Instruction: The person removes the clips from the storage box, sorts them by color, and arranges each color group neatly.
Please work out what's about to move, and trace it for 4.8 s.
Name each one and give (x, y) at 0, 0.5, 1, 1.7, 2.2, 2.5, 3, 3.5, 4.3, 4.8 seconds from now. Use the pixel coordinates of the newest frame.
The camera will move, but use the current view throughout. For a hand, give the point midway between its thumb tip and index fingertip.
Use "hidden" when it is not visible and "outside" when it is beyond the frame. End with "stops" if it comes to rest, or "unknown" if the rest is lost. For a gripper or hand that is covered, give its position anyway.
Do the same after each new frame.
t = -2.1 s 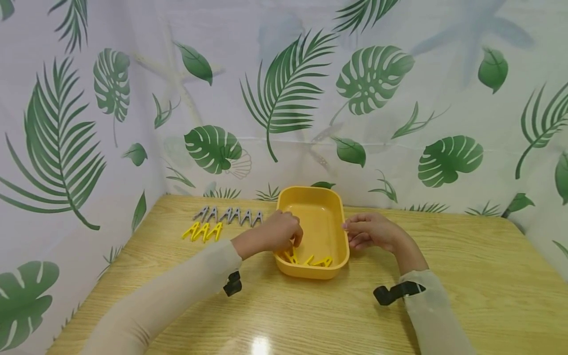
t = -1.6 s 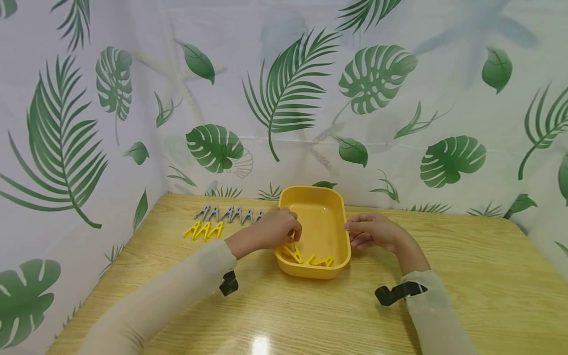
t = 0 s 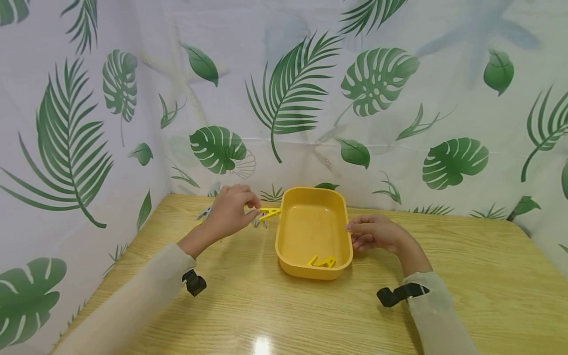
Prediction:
yellow clip: (269, 213) (238, 222) (232, 228) (229, 230) stops
yellow clip: (311, 261) (311, 261) (311, 261) (311, 261) (311, 261) (311, 261) (311, 261) (311, 261) (311, 261) (305, 248)
left hand: (269, 208) (243, 219) (239, 227) (236, 231) (236, 232) (242, 228) (278, 213) (313, 229) (324, 251) (317, 251)

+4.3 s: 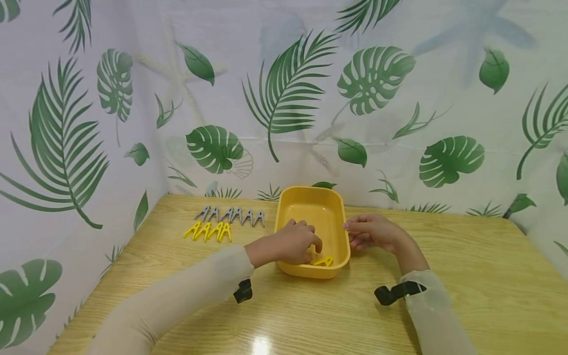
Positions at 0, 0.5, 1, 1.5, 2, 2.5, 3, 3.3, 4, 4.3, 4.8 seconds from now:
yellow clip: (311, 259) (303, 247) (296, 233) (288, 219) (258, 211) (239, 230) stops
left hand: (321, 249) (314, 250) (313, 238) (294, 213) (264, 205) (249, 220) (244, 230) stops

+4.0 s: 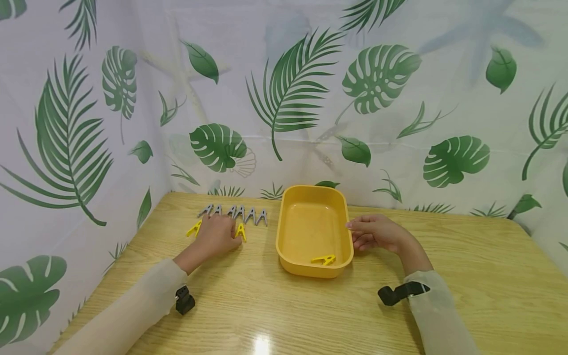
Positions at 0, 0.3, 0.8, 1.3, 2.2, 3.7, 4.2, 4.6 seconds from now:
yellow clip: (325, 259) (325, 259) (325, 259) (325, 259) (325, 259) (325, 252) (309, 211) (271, 190)
left hand: (247, 233) (245, 233) (247, 232) (259, 223) (316, 232) (320, 243) (305, 212) (272, 197)

